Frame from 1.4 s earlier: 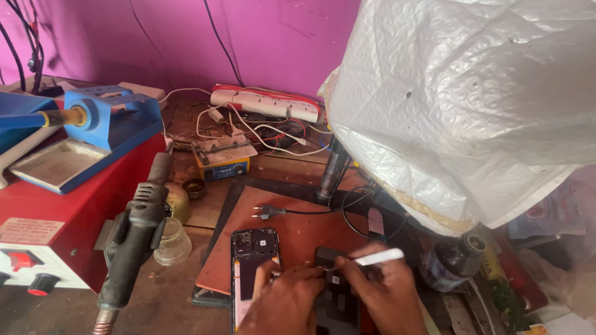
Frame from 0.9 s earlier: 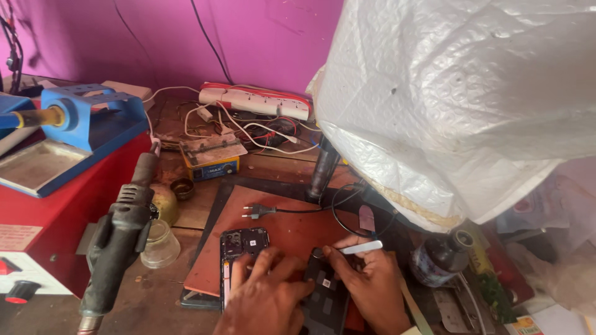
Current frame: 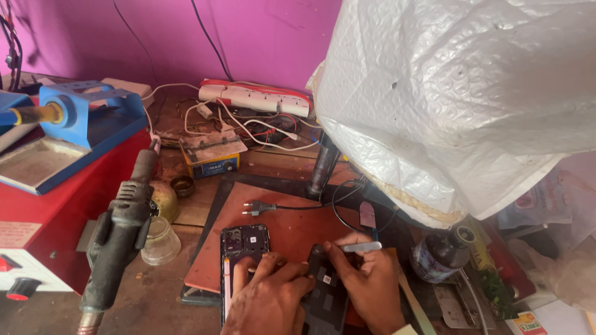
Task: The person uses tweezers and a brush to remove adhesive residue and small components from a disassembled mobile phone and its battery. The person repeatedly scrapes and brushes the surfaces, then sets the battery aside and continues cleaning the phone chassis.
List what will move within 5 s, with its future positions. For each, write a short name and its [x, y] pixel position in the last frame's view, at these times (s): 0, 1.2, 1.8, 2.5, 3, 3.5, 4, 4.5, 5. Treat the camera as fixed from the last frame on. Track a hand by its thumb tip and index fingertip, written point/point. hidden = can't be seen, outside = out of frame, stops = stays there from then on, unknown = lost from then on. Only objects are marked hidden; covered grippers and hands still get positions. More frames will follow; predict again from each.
metal tweezers: [352, 248] [356, 247] [351, 245] [359, 246] [386, 290] outside [443, 306] [383, 260] [385, 263]
black phone display panel: [326, 293] [323, 293] [324, 294] [324, 293] [325, 302] [322, 293] [324, 288] [338, 303] [346, 304]
left hand: [294, 308]/[311, 282] [291, 310]/[310, 283] [290, 309]/[309, 283] [289, 308]/[308, 281] [305, 285]/[314, 262] outside/[340, 333] outside/[322, 268] [332, 330]/[325, 289] [332, 311]/[326, 285]
right hand: [326, 243]/[327, 244] [333, 245]/[338, 244] [330, 246]/[329, 246] [336, 243]/[340, 239] [362, 291]/[366, 284] [432, 329]/[451, 327] [422, 301]/[429, 301] [361, 266]/[363, 264] [361, 266]/[366, 263]

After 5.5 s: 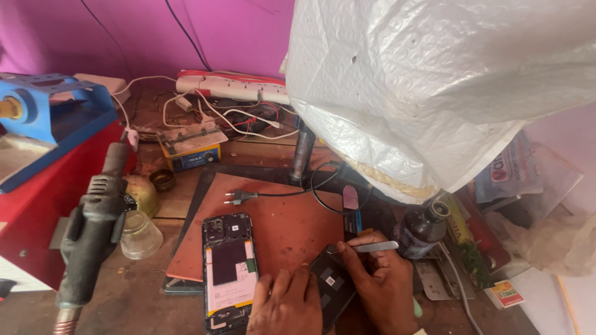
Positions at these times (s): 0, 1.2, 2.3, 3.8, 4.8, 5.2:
left hand: [311, 300]/[306, 280] [310, 296]/[308, 273] [324, 313]/[312, 275] [320, 317]/[311, 276] [313, 288]/[312, 270] [323, 311]/[311, 276]

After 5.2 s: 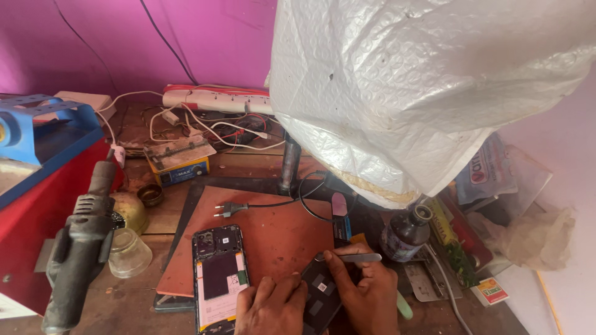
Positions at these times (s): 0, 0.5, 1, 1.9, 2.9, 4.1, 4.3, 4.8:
left hand: [313, 320]/[301, 285] [314, 324]/[303, 284] [304, 310]/[303, 283] [301, 314]/[300, 284] [298, 303]/[301, 284] [297, 301]/[301, 286] [309, 319]/[301, 287] outside/[300, 289]

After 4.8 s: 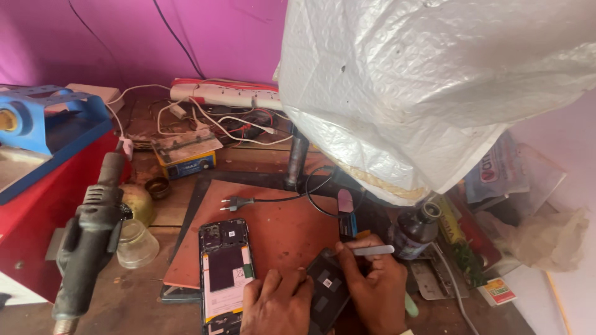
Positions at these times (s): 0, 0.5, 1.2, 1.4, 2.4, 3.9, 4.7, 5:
metal tweezers: [363, 251] [364, 254] [362, 259] [358, 255] [358, 260] stops
left hand: outside/[306, 284] [304, 294]/[305, 285] [306, 291]/[304, 287] [303, 291]/[304, 285] [303, 292]/[303, 282] [331, 301]/[301, 282] [335, 326]/[306, 282] [335, 329]/[304, 282]
right hand: [337, 245]/[342, 248] [344, 247]/[351, 249] [338, 251]/[344, 251] [341, 250]/[345, 254] [331, 255]/[338, 255] [331, 257]/[335, 258] [328, 261]/[329, 261] [331, 258]/[335, 257]

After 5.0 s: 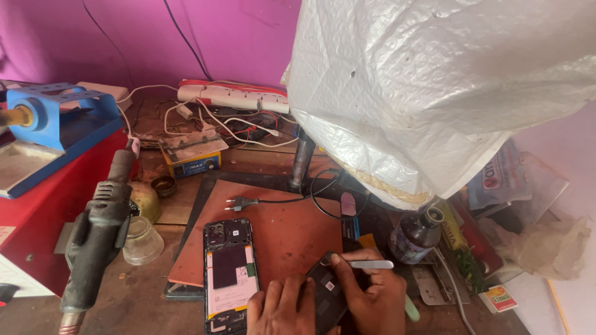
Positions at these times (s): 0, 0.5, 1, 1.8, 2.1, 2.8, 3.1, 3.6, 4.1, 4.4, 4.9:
metal tweezers: [359, 264] [356, 267] [353, 274] [357, 270] [351, 273] [349, 271] [348, 279] [351, 275] [352, 270] stops
left hand: [336, 330]/[307, 283] [331, 332]/[307, 284] [329, 327]/[305, 286] [333, 328]/[307, 283] [327, 314]/[306, 284] [311, 309]/[302, 282] [310, 306]/[307, 286] [310, 300]/[306, 284] [326, 322]/[305, 285] [327, 334]/[305, 286] [326, 334]/[306, 284]
right hand: [335, 259]/[339, 259] [333, 262]/[336, 261] [329, 271]/[331, 267] [334, 269]/[337, 270] [332, 268]/[335, 267] [324, 267]/[329, 271] [322, 272]/[324, 279] [328, 271]/[332, 272] [326, 266]/[332, 268] stops

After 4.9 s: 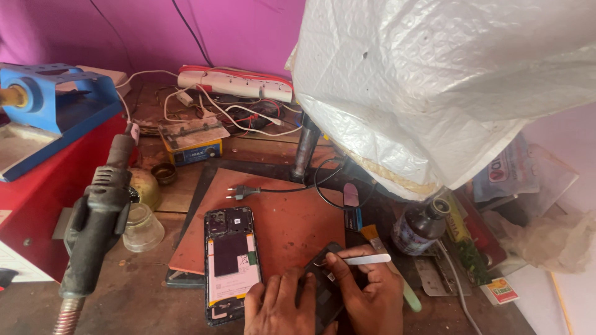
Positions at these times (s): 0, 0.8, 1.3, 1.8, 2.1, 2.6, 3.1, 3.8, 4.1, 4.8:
metal tweezers: [355, 261] [356, 264] [363, 263] [367, 259] [368, 259] [365, 255] [364, 257] [372, 259] [371, 259] [371, 250]
right hand: [332, 259]/[336, 260] [331, 263]/[335, 261] [337, 257]/[341, 259] [343, 254]/[345, 255] [343, 250]/[347, 253] [344, 253]/[348, 256] [344, 252]/[348, 253] [346, 248]/[348, 250] [347, 249]/[351, 251] [352, 246]/[358, 249]

